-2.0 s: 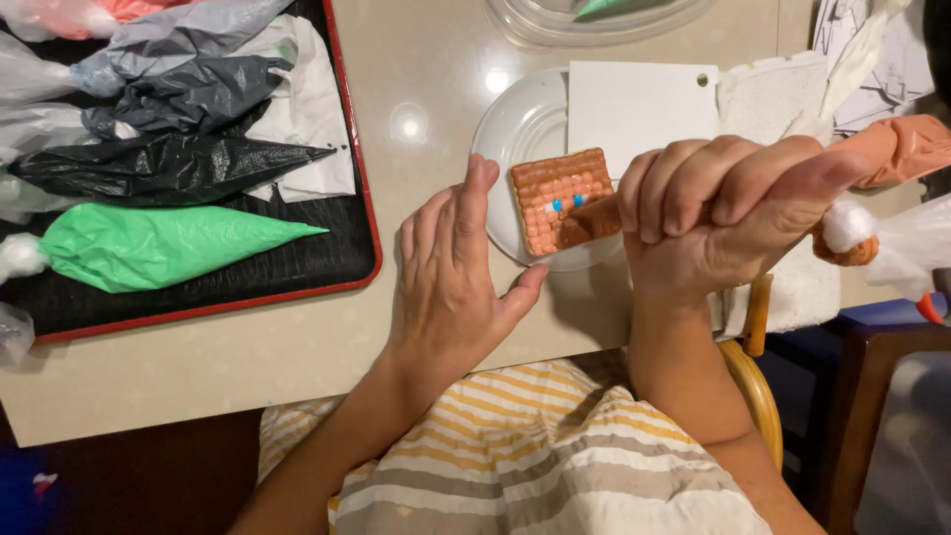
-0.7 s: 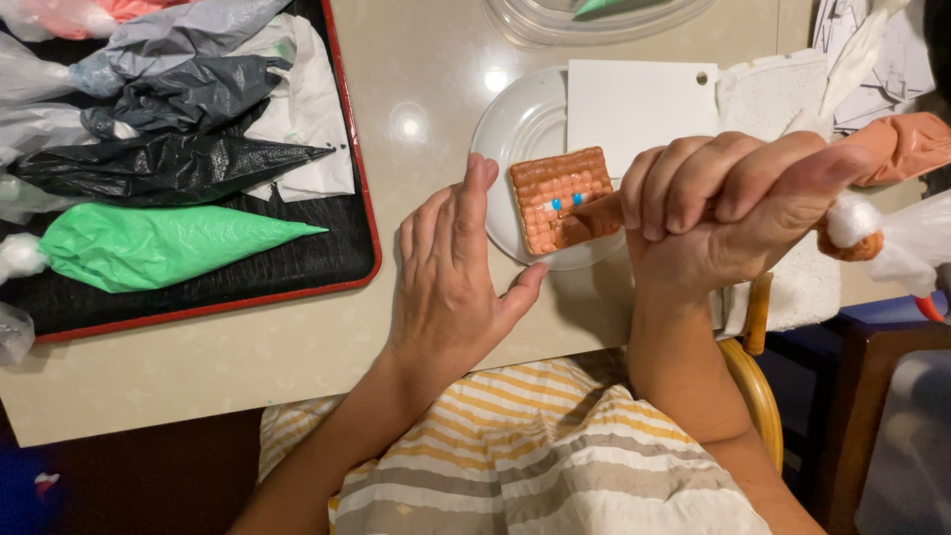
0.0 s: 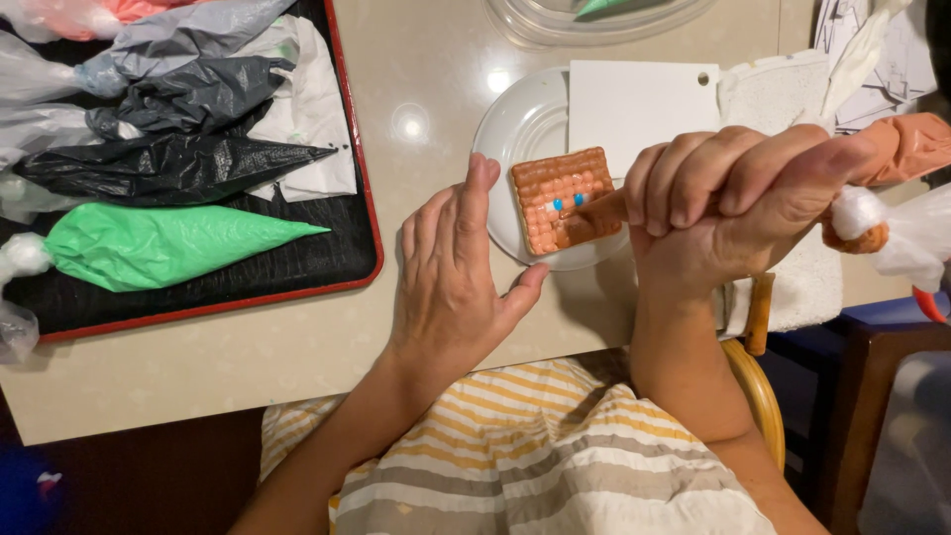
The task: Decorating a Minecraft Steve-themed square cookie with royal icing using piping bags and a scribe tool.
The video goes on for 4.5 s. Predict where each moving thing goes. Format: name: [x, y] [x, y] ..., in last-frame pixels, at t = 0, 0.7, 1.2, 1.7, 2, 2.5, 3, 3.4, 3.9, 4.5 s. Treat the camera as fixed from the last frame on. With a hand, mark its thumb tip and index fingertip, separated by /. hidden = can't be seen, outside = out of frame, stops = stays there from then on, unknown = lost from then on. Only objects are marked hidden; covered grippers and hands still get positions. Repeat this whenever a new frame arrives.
brown icing piping bag: [706, 215] outside [852, 98] [922, 185] stops
scribe tool with wooden handle: [761, 297] [761, 297] [761, 297] [761, 297] [843, 346] outside outside outside outside [788, 325]
left hand: [538, 271]/[471, 158] [531, 273]/[461, 162] [526, 293]/[454, 178] [536, 302]/[479, 182] [542, 297]/[488, 171] [539, 298]/[482, 177] [541, 302]/[482, 179] [538, 306]/[478, 181] [533, 304]/[466, 183] [532, 307]/[465, 190]
right hand: [860, 183]/[735, 198] outside [769, 47]/[826, 7] [742, 312]/[786, 312] [833, 344]/[846, 326] [838, 114]/[889, 117] [860, 99]/[891, 108] [892, 323]/outside outside [708, 286]/[737, 289]

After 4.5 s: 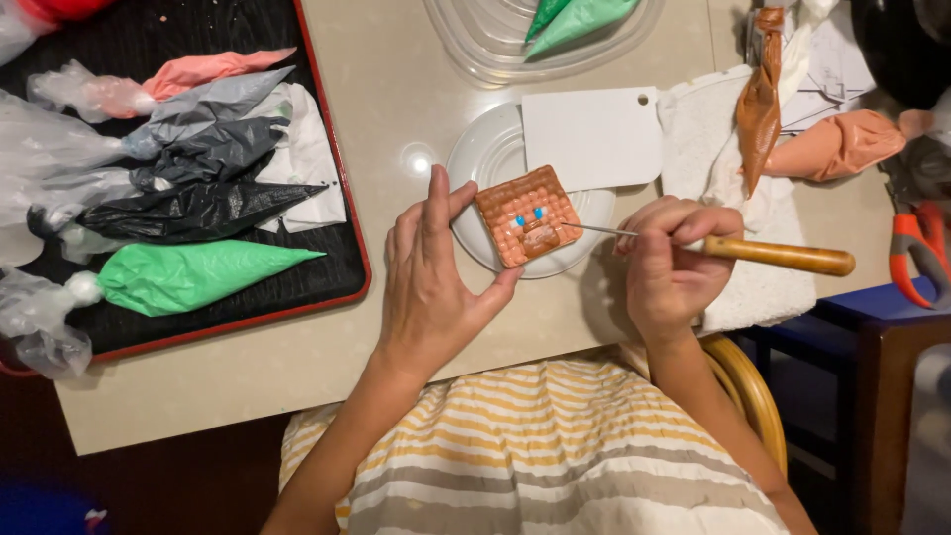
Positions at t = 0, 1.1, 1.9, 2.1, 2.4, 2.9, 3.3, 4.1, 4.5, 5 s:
scribe tool with wooden handle: [721, 247] [668, 264] [671, 258] [671, 261] [670, 259] [679, 255] [671, 262] [677, 257] stops
right hand: [654, 229]/[683, 229] [598, 236]/[630, 244] [605, 232]/[635, 241] [603, 235]/[634, 243] [600, 235]/[631, 242] [611, 231]/[642, 239] [601, 237]/[631, 245] [606, 232]/[638, 241] stops

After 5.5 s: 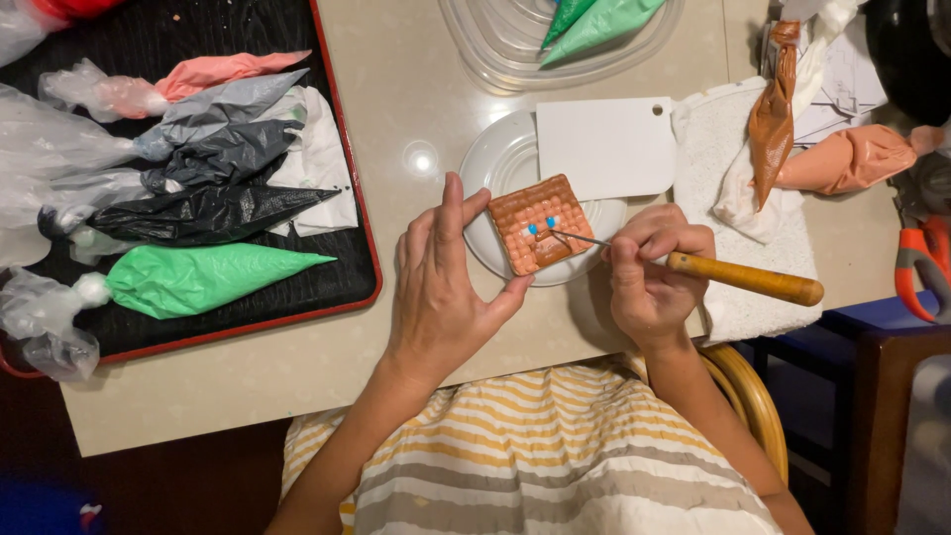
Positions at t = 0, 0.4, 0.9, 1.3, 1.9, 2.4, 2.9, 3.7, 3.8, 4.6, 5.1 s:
brown icing piping bag: [771, 119] [771, 119] [771, 119] [771, 119] [771, 119] [771, 119] [771, 119] [771, 119] [771, 119] [771, 119] [793, 98]
scribe tool with wooden handle: [688, 263] [696, 261] [692, 264] [683, 266] [690, 262] [693, 264] [943, 272] [868, 297] [892, 332] [828, 293] [828, 293]
right hand: [620, 237]/[651, 247] [628, 237]/[658, 245] [622, 240]/[654, 248] [616, 242]/[649, 249] [623, 238]/[655, 245] [624, 239]/[656, 247] [914, 253]/[924, 279] [795, 257]/[825, 264] [818, 287]/[846, 291] [859, 223]/[844, 208] [797, 64]/[833, 63]

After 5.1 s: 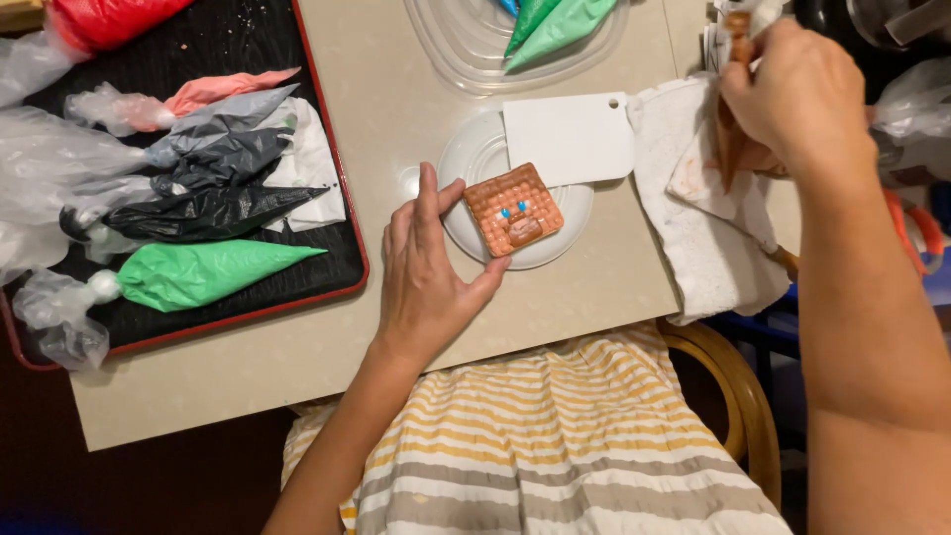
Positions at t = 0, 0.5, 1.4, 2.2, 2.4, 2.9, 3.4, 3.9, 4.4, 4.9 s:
brown icing piping bag: [733, 97] [745, 158] [639, 204] [594, 206] [592, 206] [588, 206] [593, 205] [594, 204] [596, 207] [601, 211]
right hand: [737, 70]/[769, 67] [873, 114]/[802, 132] [792, 181]/[696, 188] [725, 172]/[646, 196] [720, 171]/[642, 195] [714, 178]/[639, 199] [708, 184]/[641, 201] [715, 181]/[643, 202] [717, 180]/[645, 202] [723, 185]/[646, 207]

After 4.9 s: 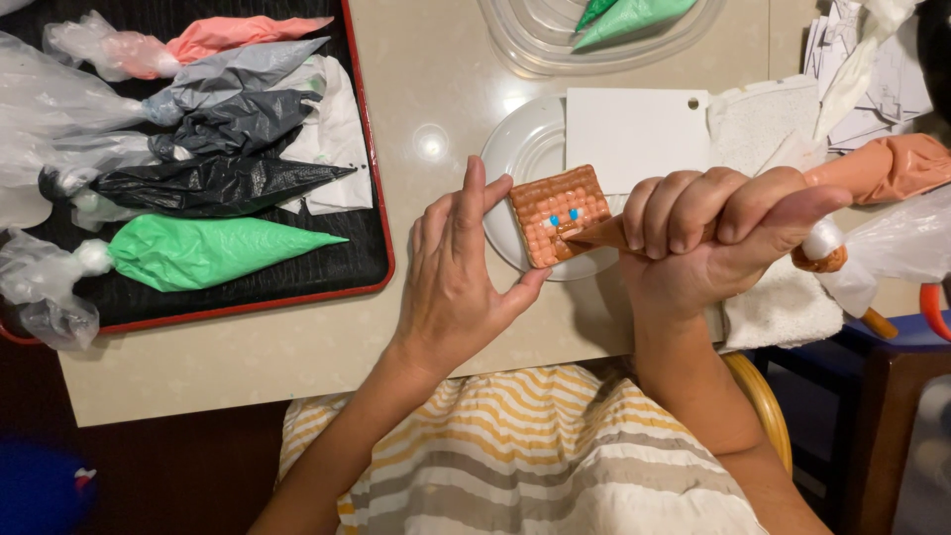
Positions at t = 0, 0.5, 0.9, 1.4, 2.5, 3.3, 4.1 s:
brown icing piping bag: [692, 233] [698, 236] [706, 232] [711, 228] [709, 219] [717, 221] [720, 236]
right hand: [839, 217]/[729, 224] [845, 221]/[735, 227] [855, 217]/[742, 225] [858, 212]/[748, 220] [856, 194]/[745, 208] [875, 200]/[757, 212] [869, 220]/[758, 225]

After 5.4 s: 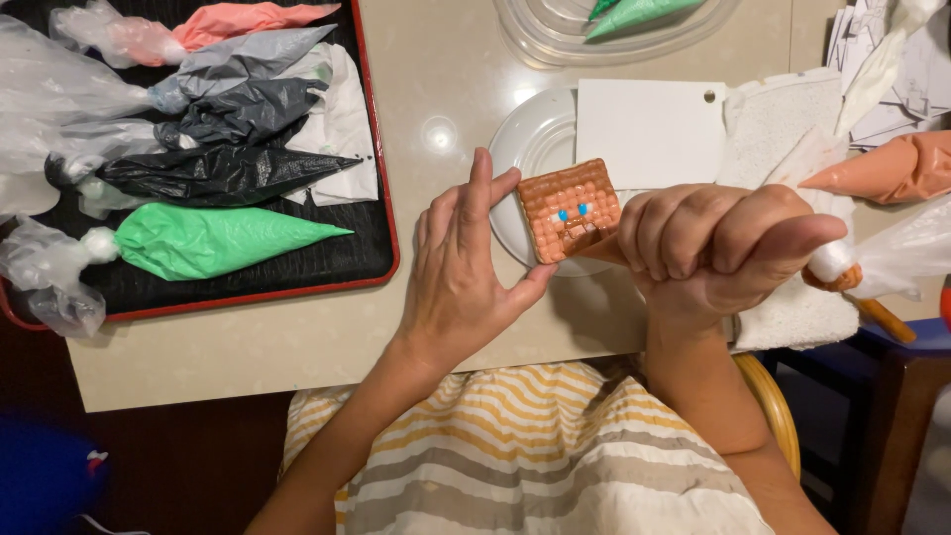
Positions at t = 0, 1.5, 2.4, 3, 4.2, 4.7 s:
brown icing piping bag: [698, 253] [686, 240] [736, 271] [718, 278] [716, 281] [709, 283]
right hand: [842, 237]/[731, 256] [834, 230]/[721, 224] [939, 289]/[802, 273] [910, 302]/[769, 290] [895, 303]/[761, 293] [881, 307]/[747, 300]

